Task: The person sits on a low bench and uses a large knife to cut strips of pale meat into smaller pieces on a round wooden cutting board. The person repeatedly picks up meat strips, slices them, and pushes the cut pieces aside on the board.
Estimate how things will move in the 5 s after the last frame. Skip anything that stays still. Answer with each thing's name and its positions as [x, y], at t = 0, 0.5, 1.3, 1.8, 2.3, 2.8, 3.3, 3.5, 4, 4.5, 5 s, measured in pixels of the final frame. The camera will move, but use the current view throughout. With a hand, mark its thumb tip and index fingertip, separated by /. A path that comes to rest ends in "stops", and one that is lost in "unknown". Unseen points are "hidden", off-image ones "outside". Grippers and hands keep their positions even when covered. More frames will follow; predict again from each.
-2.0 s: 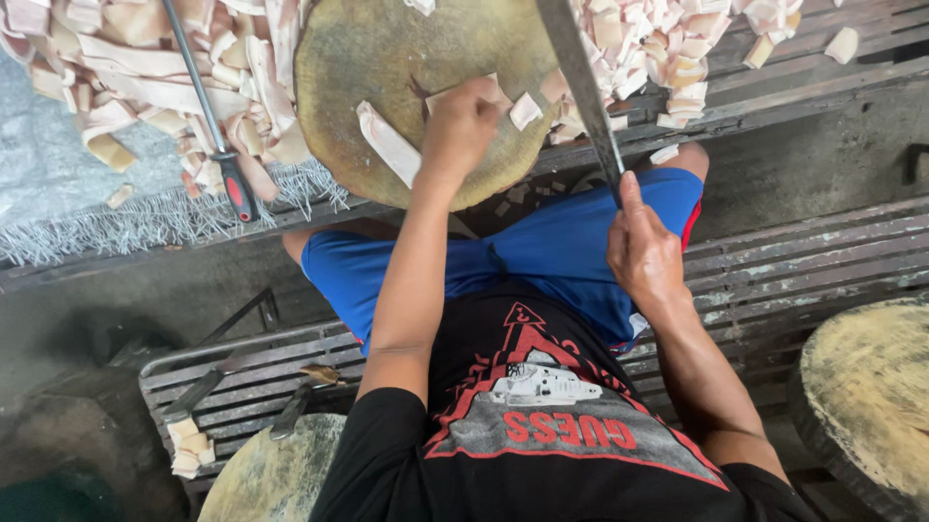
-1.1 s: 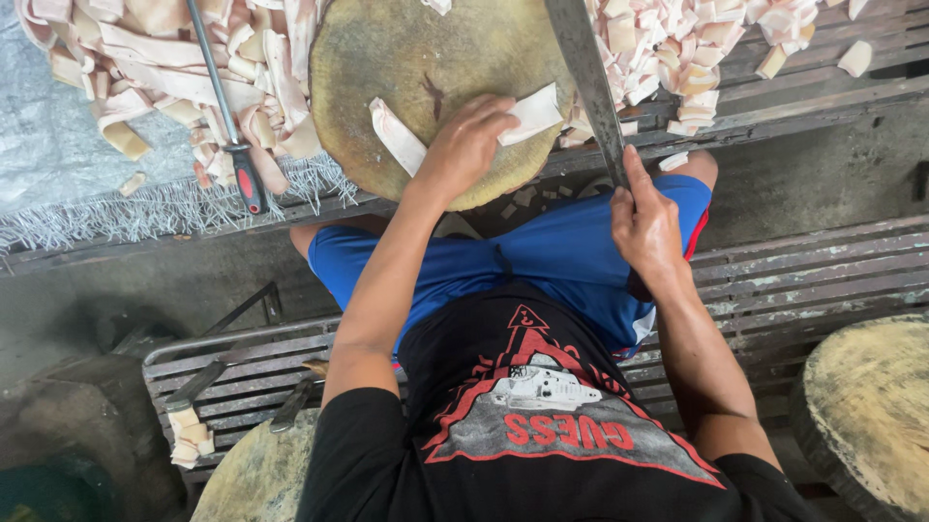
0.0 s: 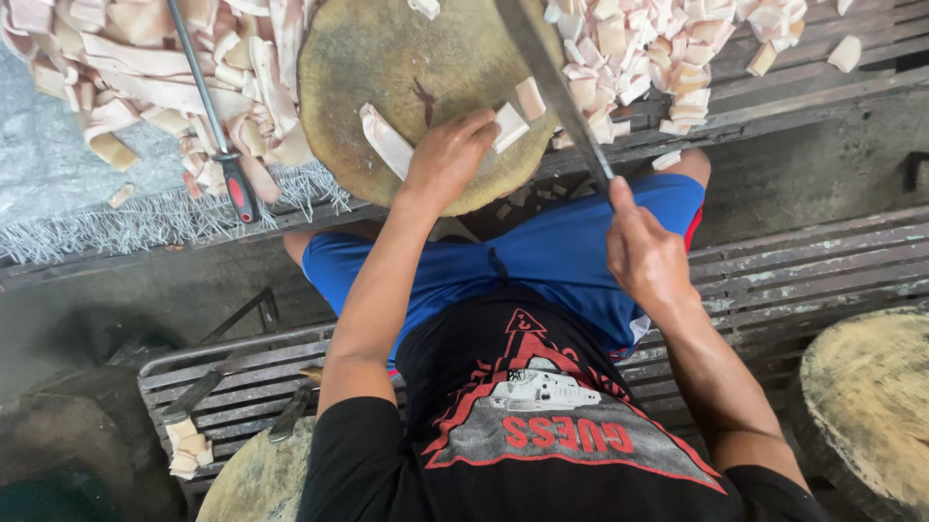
large knife: [563, 101] [553, 108] [578, 88] [567, 101] [561, 107] [553, 119] [508, 198] [523, 107] [554, 66] [729, 141] [729, 141]
pale meat strip: [388, 142] [403, 146] [501, 131] [489, 144] [487, 145] [483, 145] [476, 150] hidden hidden hidden hidden
bunch of meat strips: hidden hidden hidden hidden hidden hidden hidden hidden hidden [450, 35] [521, 67]
left hand: [480, 143]/[492, 130] [427, 148]/[369, 107] [487, 159]/[484, 117] [461, 170]/[466, 153] [457, 163]/[466, 152] [457, 160]/[464, 153] [450, 181]/[446, 175] [499, 199]/[491, 193] [489, 155]/[482, 138] [455, 101]/[405, 60] [518, 138]/[481, 87]
right hand: [619, 225]/[622, 182] [605, 229]/[610, 186] [623, 198]/[631, 158] [622, 224]/[628, 184] [618, 230]/[627, 192] [603, 238]/[612, 200] [601, 266]/[584, 225] [618, 192]/[603, 151] [582, 81]/[587, 13] [552, 66]/[571, 12] [526, 82]/[545, 20]

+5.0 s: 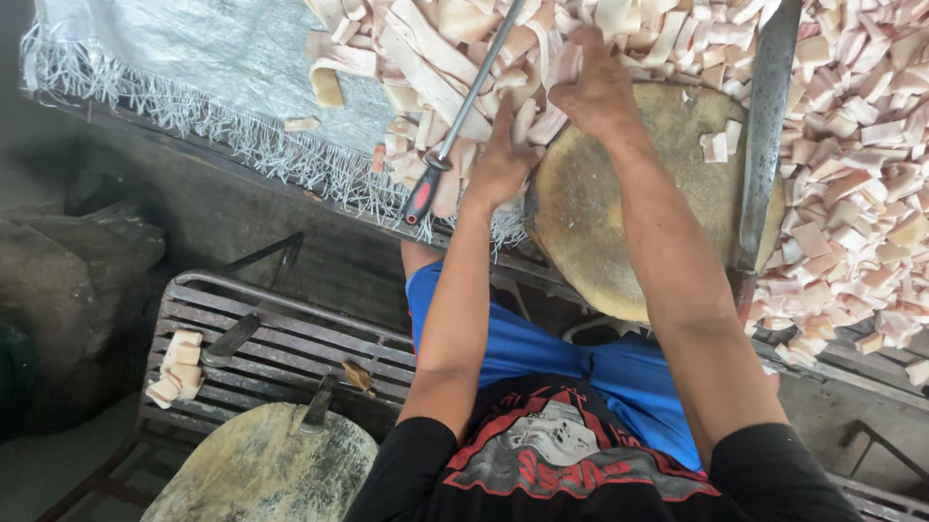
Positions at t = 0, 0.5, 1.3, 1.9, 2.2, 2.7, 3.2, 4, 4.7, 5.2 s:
large knife: [764, 152] [764, 152] [764, 152] [653, 75] [635, 92] [669, 125] [595, 104] [582, 115] [645, 114] [614, 119]
bunch of meat strips: [552, 80] [574, 66] [567, 138] [509, 90] [404, 60] stops
pale meat strip: hidden hidden hidden hidden hidden [541, 135] [525, 124] [535, 121] stops
left hand: [540, 149]/[508, 95] [564, 80]/[544, 20] [558, 150]/[550, 68] [486, 118]/[486, 90] [462, 101]/[459, 66] [522, 148]/[511, 113] [483, 159]/[483, 123] [494, 158]/[496, 132] [509, 152]/[508, 131] [522, 150]/[518, 131]
right hand: [554, 95]/[578, 38] [567, 21]/outside [586, 116]/[584, 67] [624, 132]/[641, 95] [634, 162]/[666, 134] [636, 197]/[656, 169] [622, 204]/[641, 163] [627, 224]/[633, 181] [640, 227]/[660, 195] [628, 241]/[637, 200]

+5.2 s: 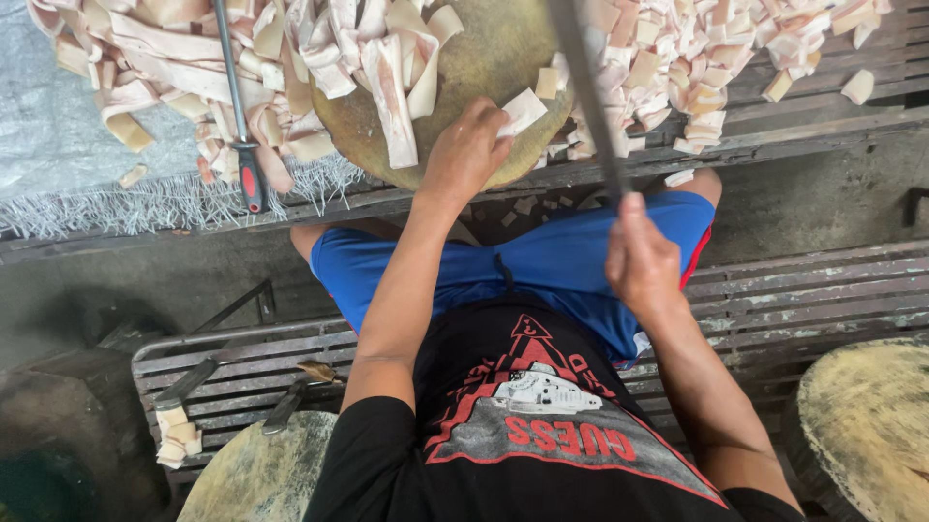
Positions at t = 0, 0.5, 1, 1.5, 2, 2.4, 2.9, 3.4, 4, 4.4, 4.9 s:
large knife: [591, 101] [553, 116] [529, 133] [528, 154] [606, 93] [612, 88] [544, 120] [540, 116] [595, 102] [564, 106] [519, 157]
pale meat strip: [422, 83] [422, 83] [423, 75] [384, 60] [525, 114] [521, 116] [498, 139] [497, 136] [499, 135] [495, 134] [482, 149]
left hand: [508, 141]/[503, 121] [514, 136]/[505, 119] [468, 115]/[446, 77] [391, 64]/[383, 42] [481, 147]/[500, 120] [473, 166]/[482, 131] [447, 181]/[456, 168] [453, 172]/[466, 158] [469, 163]/[478, 151] [474, 159]/[481, 151] [444, 151]/[420, 125]
right hand: [618, 228]/[624, 186] [608, 234]/[606, 194] [599, 248]/[593, 201] [602, 242]/[605, 204] [634, 187]/[648, 134] [634, 199]/[651, 159] [611, 219]/[612, 175] [612, 224]/[607, 182] [620, 226]/[637, 187] [611, 235]/[619, 195] [592, 260]/[588, 217]

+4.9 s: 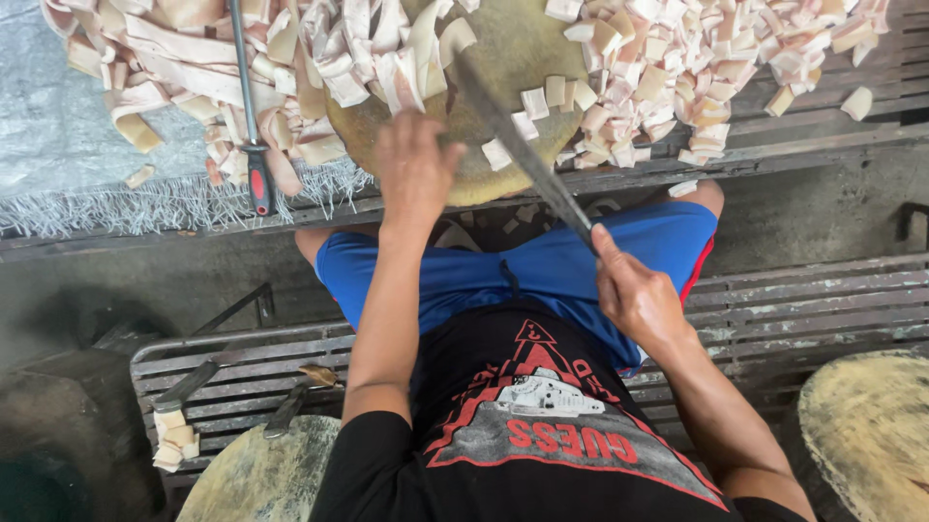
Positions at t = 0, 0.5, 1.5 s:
large knife: [533, 162] [613, 70] [657, 105]
pale meat strip: [402, 87] [400, 101] [536, 145]
left hand: [459, 155]/[436, 129] [426, 146]/[379, 101] [492, 184]/[493, 134]
right hand: [602, 266]/[600, 224] [649, 161]/[650, 117] [665, 219]/[695, 180]

